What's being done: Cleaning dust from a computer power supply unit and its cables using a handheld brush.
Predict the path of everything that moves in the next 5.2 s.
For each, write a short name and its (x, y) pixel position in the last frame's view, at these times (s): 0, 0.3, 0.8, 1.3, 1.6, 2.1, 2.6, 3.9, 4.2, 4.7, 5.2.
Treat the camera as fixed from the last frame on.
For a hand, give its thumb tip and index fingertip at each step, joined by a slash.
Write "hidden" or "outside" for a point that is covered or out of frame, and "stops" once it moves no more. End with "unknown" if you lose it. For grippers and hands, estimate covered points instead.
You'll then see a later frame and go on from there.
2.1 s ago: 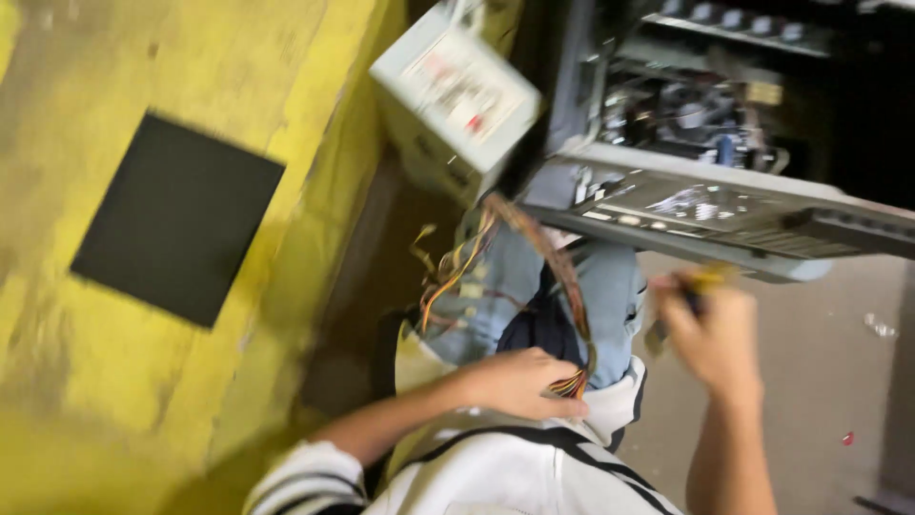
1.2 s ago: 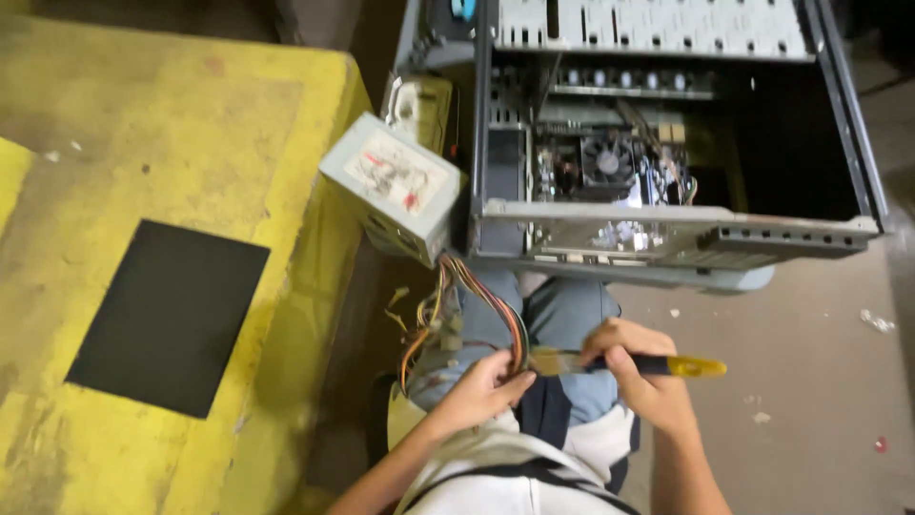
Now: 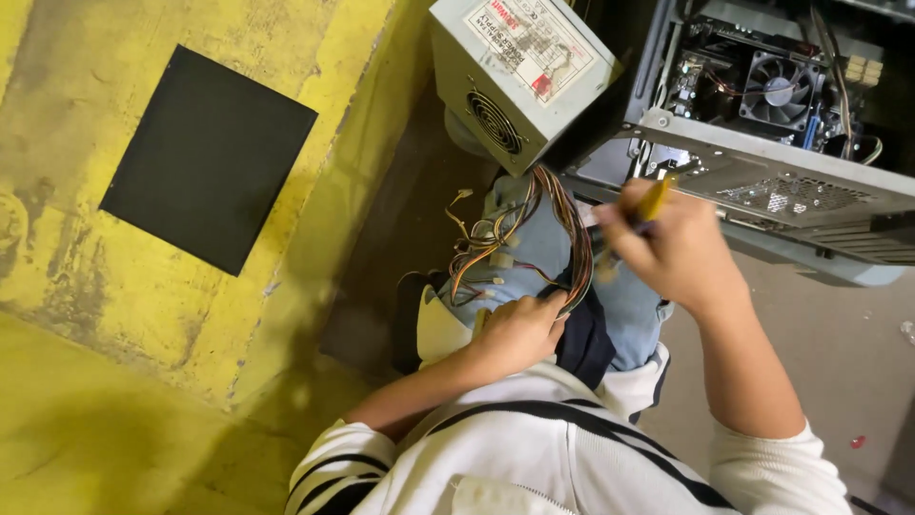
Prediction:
paintbrush with blue and yellow handle: (636, 225) (592, 201) (652, 227) (737, 295) (725, 318) (688, 286) (664, 266) (611, 245) (628, 270) (593, 300) (629, 313)
bundle of multicolored power supply cables: (569, 250) (568, 254) (571, 249) (563, 247) (536, 239) (518, 239) (503, 246) (468, 232) (472, 230) (481, 233) (489, 239)
left hand: (560, 318)/(558, 312) (557, 321)/(560, 311) (560, 320)/(558, 315) (577, 325)/(577, 312) (557, 292)/(545, 295) (539, 300)/(529, 294) (484, 301)/(475, 280) (427, 275)/(411, 259) (434, 277)/(419, 262) (444, 280)/(433, 267) (464, 293)/(452, 280)
right hand: (599, 213)/(631, 231) (558, 184)/(579, 202) (625, 204)/(634, 243) (718, 264)/(683, 285) (734, 306)/(673, 307) (679, 266)/(630, 281) (663, 246)/(616, 273) (610, 222)/(562, 244) (628, 253)/(578, 266) (575, 280)/(554, 301) (636, 305)/(594, 308)

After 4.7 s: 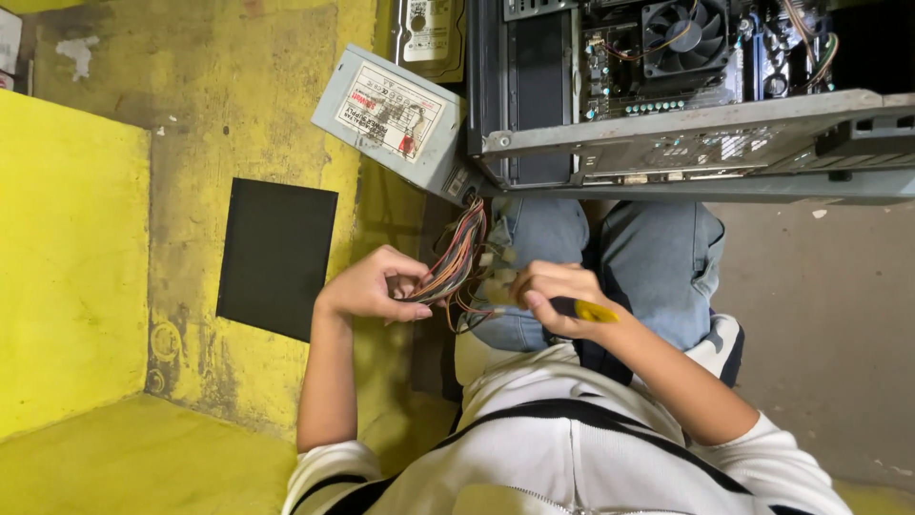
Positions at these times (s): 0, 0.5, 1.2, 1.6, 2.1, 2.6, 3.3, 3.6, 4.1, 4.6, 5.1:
paintbrush with blue and yellow handle: (558, 303) (596, 308) (591, 260) (586, 235) (599, 235) (573, 223) (513, 230) (522, 228) (693, 308) (618, 312) (619, 314)
bundle of multicolored power supply cables: (453, 265) (464, 268) (462, 267) (466, 265) (470, 267) (478, 275) (492, 282) (493, 278) (531, 258) (557, 235) (540, 249)
left hand: (428, 315)/(419, 306) (450, 323)/(441, 312) (456, 330)/(449, 319) (453, 326)/(446, 315) (458, 330)/(449, 320) (481, 335)/(465, 325) (544, 311)/(541, 293) (537, 309)/(537, 292) (572, 312)/(584, 302) (529, 278)/(535, 285) (468, 318)/(460, 321)
right hand: (527, 290)/(526, 312) (591, 300)/(568, 309) (577, 237)/(548, 264) (579, 214)/(555, 228) (603, 209)/(568, 235) (571, 194)/(545, 224) (492, 205)/(507, 228) (502, 201)/(518, 226) (656, 282)/(648, 302) (575, 315)/(610, 349) (585, 323)/(621, 353)

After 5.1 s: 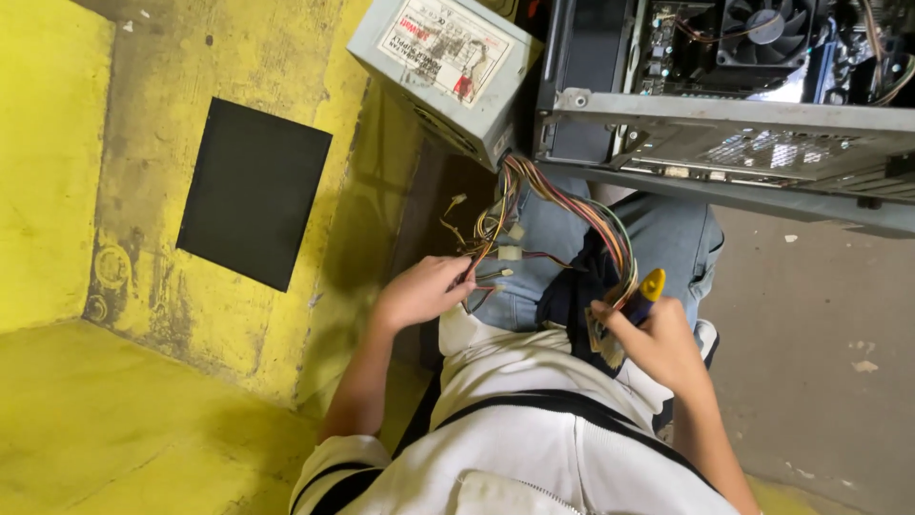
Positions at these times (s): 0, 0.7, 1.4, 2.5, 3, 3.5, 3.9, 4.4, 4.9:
paintbrush with blue and yellow handle: (638, 308) (628, 302) (606, 321) (525, 312) (588, 314) (611, 295) (636, 309) (651, 406) (642, 367)
bundle of multicolored power supply cables: (565, 229) (561, 239) (544, 239) (521, 225) (520, 244) (501, 243) (515, 253) (506, 256) (509, 261)
left hand: (474, 288)/(463, 289) (550, 308)/(553, 313) (465, 268)/(484, 290) (434, 192)/(450, 203) (462, 356)/(469, 284) (443, 238)/(514, 256) (497, 253)/(548, 259) (462, 239)/(515, 263) (455, 235)/(476, 278)
right hand: (601, 311)/(633, 346) (594, 307)/(629, 329) (567, 311)/(557, 338) (489, 334)/(485, 306) (531, 340)/(528, 316) (560, 299)/(549, 273) (571, 320)/(569, 288) (592, 369)/(566, 368) (607, 336)/(593, 305)

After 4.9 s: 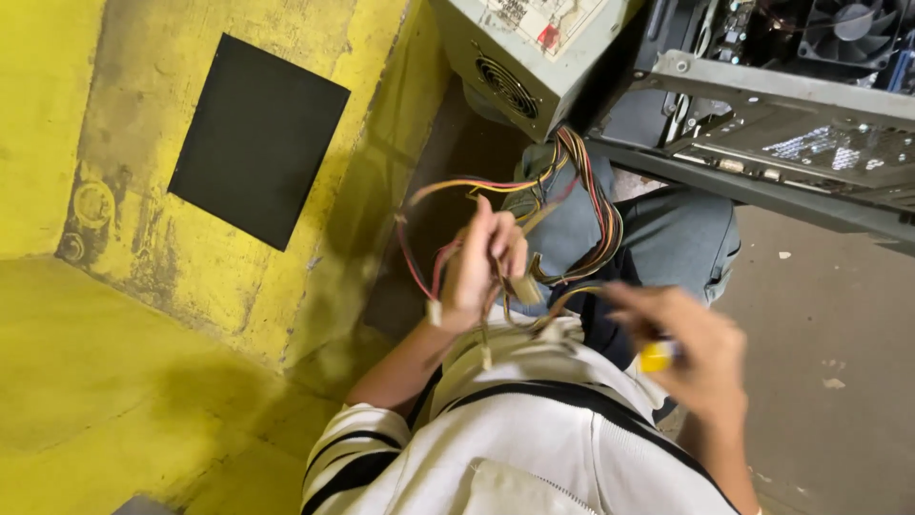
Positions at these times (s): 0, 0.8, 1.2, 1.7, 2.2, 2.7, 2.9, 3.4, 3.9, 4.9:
paintbrush with blue and yellow handle: (658, 352) (605, 327) (601, 347) (691, 325) (650, 337) (699, 323) (698, 326) (663, 331) (768, 282) (672, 229)
bundle of multicolored power supply cables: (532, 236) (534, 239) (544, 235) (559, 227) (549, 217) (556, 223) (575, 220) (576, 218) (579, 221) (573, 217)
left hand: (480, 204)/(495, 252) (483, 187)/(515, 240) (510, 225)/(539, 239) (522, 246)/(541, 243) (452, 200)/(476, 213) (423, 278)/(441, 254) (397, 196)/(404, 189) (604, 278)/(610, 273) (600, 291)/(601, 290) (607, 296)/(602, 288)
right hand: (622, 320)/(614, 287) (569, 350)/(574, 293) (559, 401)/(563, 364) (622, 356)/(643, 338) (598, 359)/(612, 342) (638, 335)/(658, 332) (639, 339)/(657, 337) (626, 353)/(636, 339) (817, 271)/(705, 256) (640, 209)/(628, 241)

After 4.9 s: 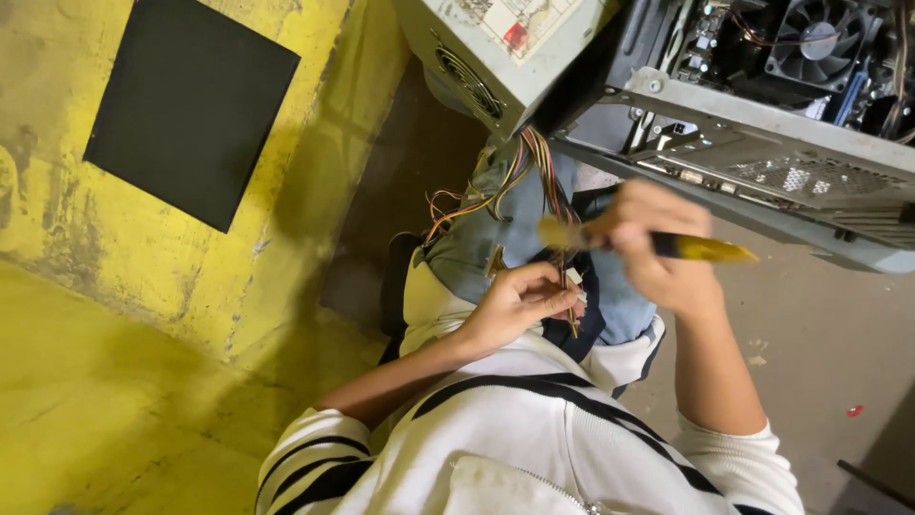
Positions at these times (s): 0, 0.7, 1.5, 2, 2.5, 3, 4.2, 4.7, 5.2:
paintbrush with blue and yellow handle: (646, 242) (738, 387) (750, 375) (717, 394) (641, 368) (833, 385) (835, 419) (801, 434) (747, 411)
bundle of multicolored power supply cables: (543, 215) (551, 220) (554, 220) (552, 217) (543, 234) (561, 241) (585, 249) (611, 245) (597, 237)
left hand: (574, 296)/(569, 288) (547, 236)/(606, 244) (562, 250)/(615, 237) (582, 274)/(613, 233) (593, 302)/(608, 203) (618, 272)/(673, 273) (594, 270)/(656, 252) (598, 239)/(667, 216) (602, 239)/(672, 214)
right hand: (617, 222)/(601, 249) (753, 373)/(676, 353) (768, 380)/(691, 355) (672, 366)/(673, 381) (611, 350)/(597, 354) (887, 401)/(808, 367) outside/(850, 458) outside/(788, 449) (751, 425)/(710, 410)

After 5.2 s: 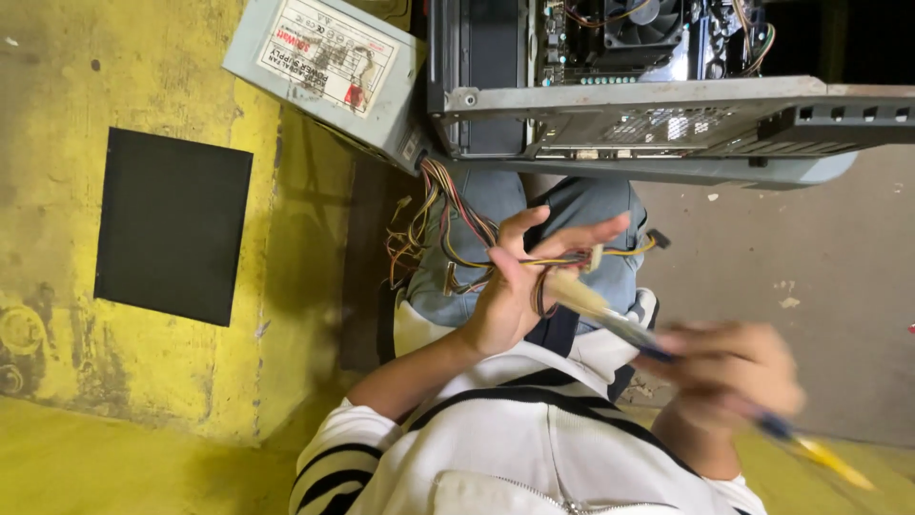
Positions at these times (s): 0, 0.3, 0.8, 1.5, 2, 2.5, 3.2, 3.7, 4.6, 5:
paintbrush with blue and yellow handle: (701, 375) (734, 384) (754, 367) (662, 314) (677, 298) (641, 331) (669, 303) (666, 337) (599, 285) (719, 360)
bundle of multicolored power supply cables: (486, 250) (482, 240) (477, 231) (479, 253) (476, 217) (444, 209) (447, 214) (448, 222) (423, 212) (450, 200)
left hand: (494, 250)/(545, 211) (486, 235)/(544, 197) (454, 211)/(514, 180) (401, 159)/(441, 187) (536, 240)/(572, 207) (519, 199)/(558, 178) (451, 227)/(488, 211) (458, 243)/(505, 208) (453, 219)/(536, 206) (489, 228)/(540, 189)
right hand: (699, 390)/(673, 382) (788, 413)/(694, 373) (802, 362)/(723, 359) (606, 327)/(617, 316) (619, 286)/(633, 293) (618, 306)/(594, 316) (638, 313)/(629, 283) (603, 328)/(612, 333) (578, 291)/(581, 285) (736, 356)/(677, 327)

